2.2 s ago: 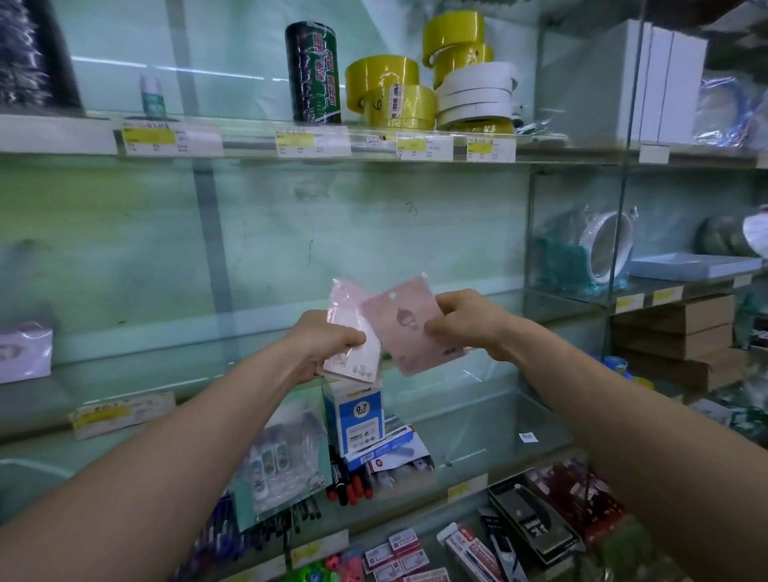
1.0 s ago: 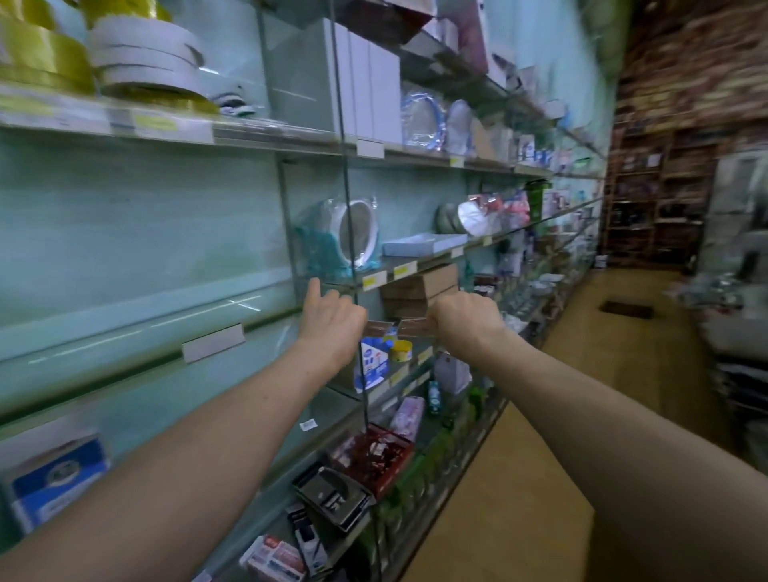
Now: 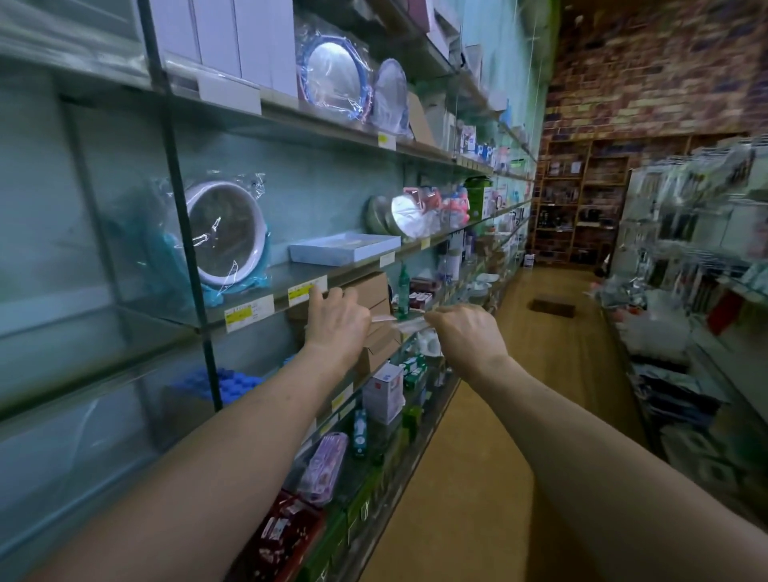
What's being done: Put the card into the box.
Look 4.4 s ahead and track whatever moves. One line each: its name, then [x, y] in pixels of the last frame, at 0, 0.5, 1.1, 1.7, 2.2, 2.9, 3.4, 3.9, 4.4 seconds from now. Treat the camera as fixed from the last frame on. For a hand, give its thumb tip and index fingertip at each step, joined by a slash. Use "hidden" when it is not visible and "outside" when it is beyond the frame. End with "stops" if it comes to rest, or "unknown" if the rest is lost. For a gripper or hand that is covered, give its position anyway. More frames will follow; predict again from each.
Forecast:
small stack of pink and white cartoon cards: [382, 319] [414, 273] [420, 237] [384, 214] [349, 211] [332, 220] [323, 220] [339, 230] [331, 231]
pink cartoon card in plastic sleeve: [413, 324] [436, 273] [443, 237] [404, 217] [365, 216] [352, 217] [362, 215] [351, 206] [348, 230]
left hand: [353, 322]/[358, 315] [389, 278]/[395, 275] [399, 241]/[404, 239] [365, 215]/[370, 215] [332, 211]/[336, 217] [331, 219]/[328, 214] [325, 213]/[302, 196] [330, 205]/[338, 221] [331, 230]/[331, 227]
right hand: [446, 325]/[427, 317] [457, 273]/[451, 274] [466, 235]/[451, 235] [428, 235]/[423, 227] [382, 216]/[371, 214] [358, 209]/[350, 205] [365, 200]/[358, 200] [358, 201]/[355, 197] [361, 220]/[348, 209]

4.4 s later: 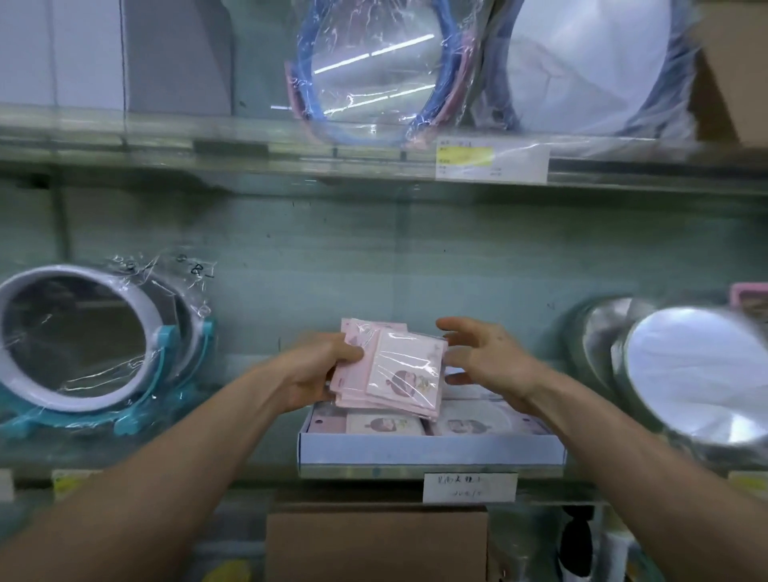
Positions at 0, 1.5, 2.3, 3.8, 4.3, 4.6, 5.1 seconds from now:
small stack of pink and white cartoon cards: [364, 364] [406, 340] [464, 316] [464, 419] stops
pink cartoon card in plastic sleeve: [404, 371] [415, 337] [469, 316] hidden hidden hidden hidden
left hand: [356, 361]/[371, 354] [394, 327]/[406, 310] [429, 303]/[433, 300] [409, 413]/[409, 405] [411, 416]/[406, 415] [394, 389]/[394, 395] [257, 368]/[266, 361]
right hand: [438, 357]/[433, 324] [453, 317]/[457, 305] [500, 314]/[506, 306] [453, 419]/[442, 407] [465, 415]/[436, 412] [448, 393]/[437, 402] [302, 376]/[286, 379]

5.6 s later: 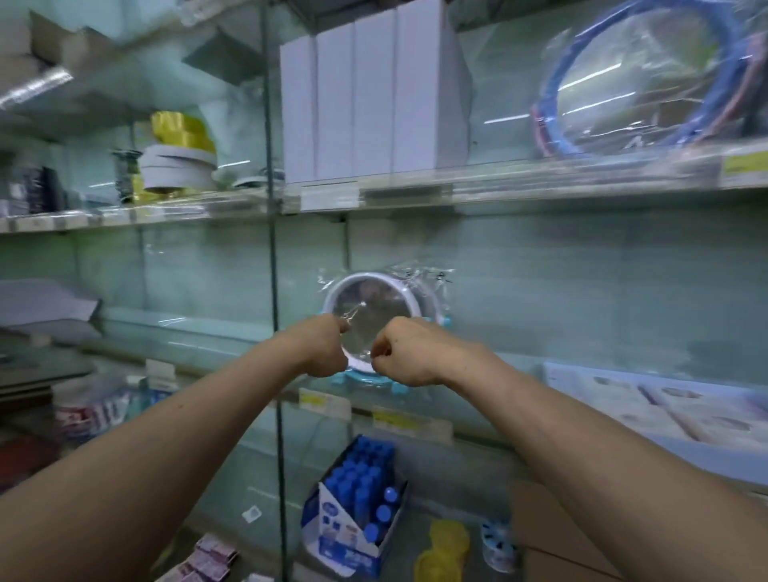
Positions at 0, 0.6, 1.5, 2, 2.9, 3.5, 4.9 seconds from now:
left hand: [340, 355]/[349, 321] [175, 363]/[192, 323] [128, 335]/[144, 306] [107, 330]/[121, 305] [56, 328]/[69, 312] [75, 320]/[80, 302] [70, 321]/[83, 294]
right hand: [373, 358]/[369, 362] [215, 364]/[218, 365] [168, 326]/[167, 326] [148, 322]/[143, 320] [84, 321]/[82, 321] [91, 308]/[99, 307] [88, 308]/[80, 308]

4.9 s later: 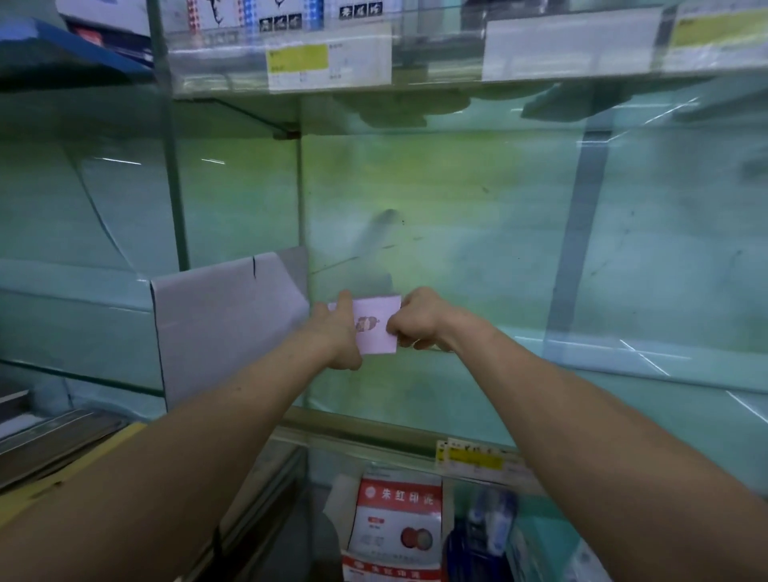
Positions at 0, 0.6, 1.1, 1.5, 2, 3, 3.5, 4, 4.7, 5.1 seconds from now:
lilac-pink cartoon card in plastic sleeve: [368, 324] [503, 353] outside hidden hidden hidden hidden hidden hidden hidden
left hand: [356, 363]/[345, 290] [475, 365]/[440, 287] outside unknown
right hand: [400, 330]/[394, 331] [543, 362]/[537, 355] outside unknown

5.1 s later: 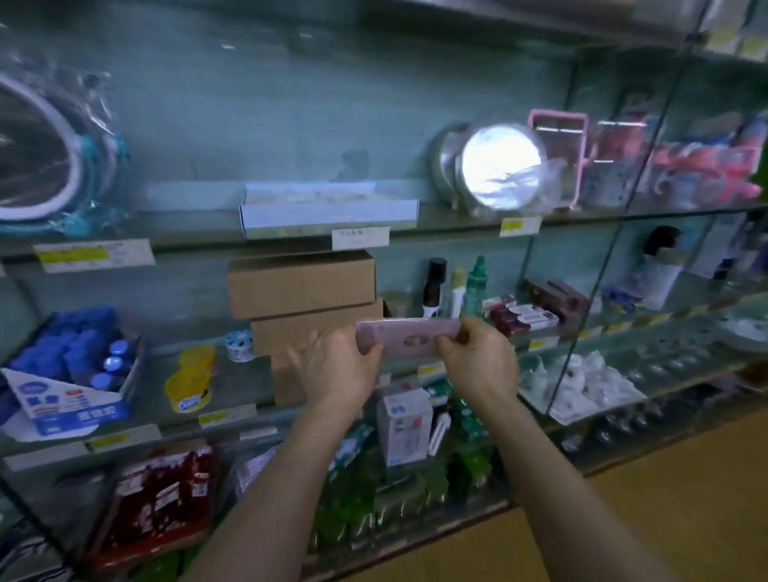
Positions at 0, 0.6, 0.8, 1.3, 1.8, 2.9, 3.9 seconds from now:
lilac-pink cartoon card in plastic sleeve: [408, 337] [390, 175] [373, 136] [351, 114] [334, 155] [353, 185] [344, 195]
left hand: [372, 337]/[357, 337] [359, 174]/[339, 183] [346, 142]/[325, 147] [309, 106]/[319, 117] [299, 152]/[304, 144] [315, 159]/[314, 166] [293, 168]/[301, 166]
right hand: [444, 331]/[451, 341] [428, 165]/[435, 173] [411, 129]/[416, 137] [385, 111]/[381, 122] [375, 158]/[359, 158] [384, 180]/[379, 178] [376, 190]/[370, 196]

